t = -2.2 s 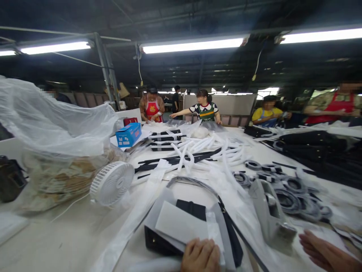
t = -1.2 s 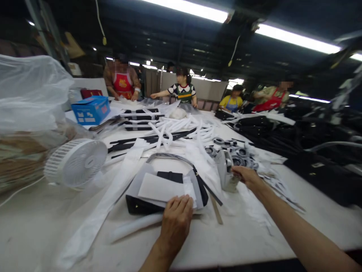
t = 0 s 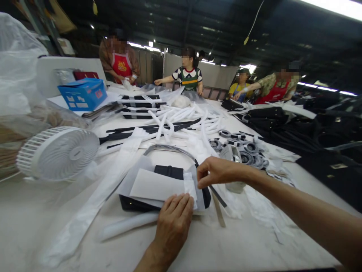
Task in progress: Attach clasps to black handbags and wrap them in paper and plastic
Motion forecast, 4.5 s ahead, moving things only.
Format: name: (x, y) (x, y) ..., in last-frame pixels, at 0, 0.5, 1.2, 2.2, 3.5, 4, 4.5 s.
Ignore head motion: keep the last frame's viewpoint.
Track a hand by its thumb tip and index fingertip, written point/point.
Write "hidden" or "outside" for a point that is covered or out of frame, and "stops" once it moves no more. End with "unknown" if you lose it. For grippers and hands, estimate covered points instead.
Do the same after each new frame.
black handbag wrapped in white paper: (164, 189) (165, 187) (164, 187) (165, 185) (166, 191) (165, 189) (173, 186)
left hand: (190, 208)/(196, 198) (188, 209)/(195, 198) (186, 199)/(191, 197) (184, 186)/(187, 185) (186, 194)/(190, 186) (185, 195)/(190, 188) (192, 195)/(190, 194)
right hand: (201, 188)/(203, 186) (187, 183)/(186, 177) (196, 176)/(189, 174) (195, 178)/(188, 175) (196, 152)/(189, 154) (185, 182)/(181, 169) (184, 175)/(179, 172)

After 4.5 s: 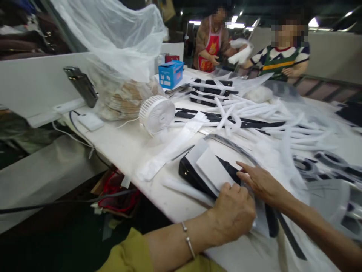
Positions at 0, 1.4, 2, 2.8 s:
left hand: (252, 205)/(248, 202) (180, 165)/(182, 158) (188, 173)/(186, 155) (192, 185)/(187, 160)
right hand: (240, 177)/(234, 172) (197, 182)/(197, 159) (194, 182)/(196, 165) (207, 184)/(203, 172)

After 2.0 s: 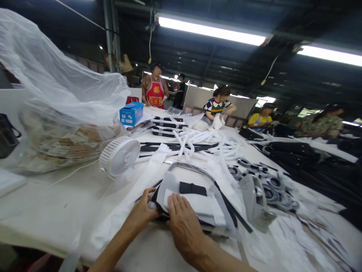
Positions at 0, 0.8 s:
left hand: (160, 209)/(156, 190) (167, 221)/(157, 196)
right hand: (167, 218)/(167, 197) (179, 213)/(174, 201)

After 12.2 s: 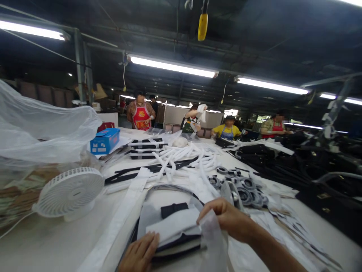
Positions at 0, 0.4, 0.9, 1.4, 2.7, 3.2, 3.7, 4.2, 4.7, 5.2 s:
black handbag wrapped in white paper: (173, 225) (176, 225) (171, 225) (172, 222) (169, 212) (176, 223) (157, 198) (180, 215) (183, 217) (183, 216)
translucent plastic strip: (214, 240) outside (152, 231) hidden (145, 237) (141, 215) (137, 233) (172, 259) (174, 265) (168, 258)
left hand: (141, 252)/(160, 235) (148, 251)/(161, 237) (148, 252)/(156, 230) (150, 248)/(162, 234) (138, 236)/(142, 216) unknown
right hand: (202, 221)/(199, 220) (164, 266)/outside (157, 198)/(156, 201) unknown

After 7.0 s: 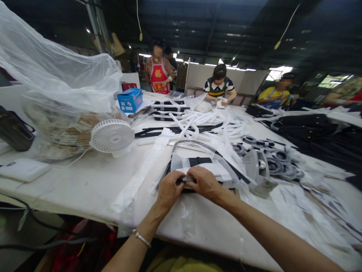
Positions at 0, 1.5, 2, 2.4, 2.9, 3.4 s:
translucent plastic strip: (188, 204) (187, 207) (187, 204) (182, 199) (182, 192) (186, 201)
left hand: (180, 182)/(185, 176) (182, 185)/(187, 183) (182, 185)/(188, 183) (178, 186)/(188, 179) (181, 185)/(190, 183) (181, 189)/(190, 183)
right hand: (187, 184)/(189, 178) (192, 206)/(189, 200) unknown

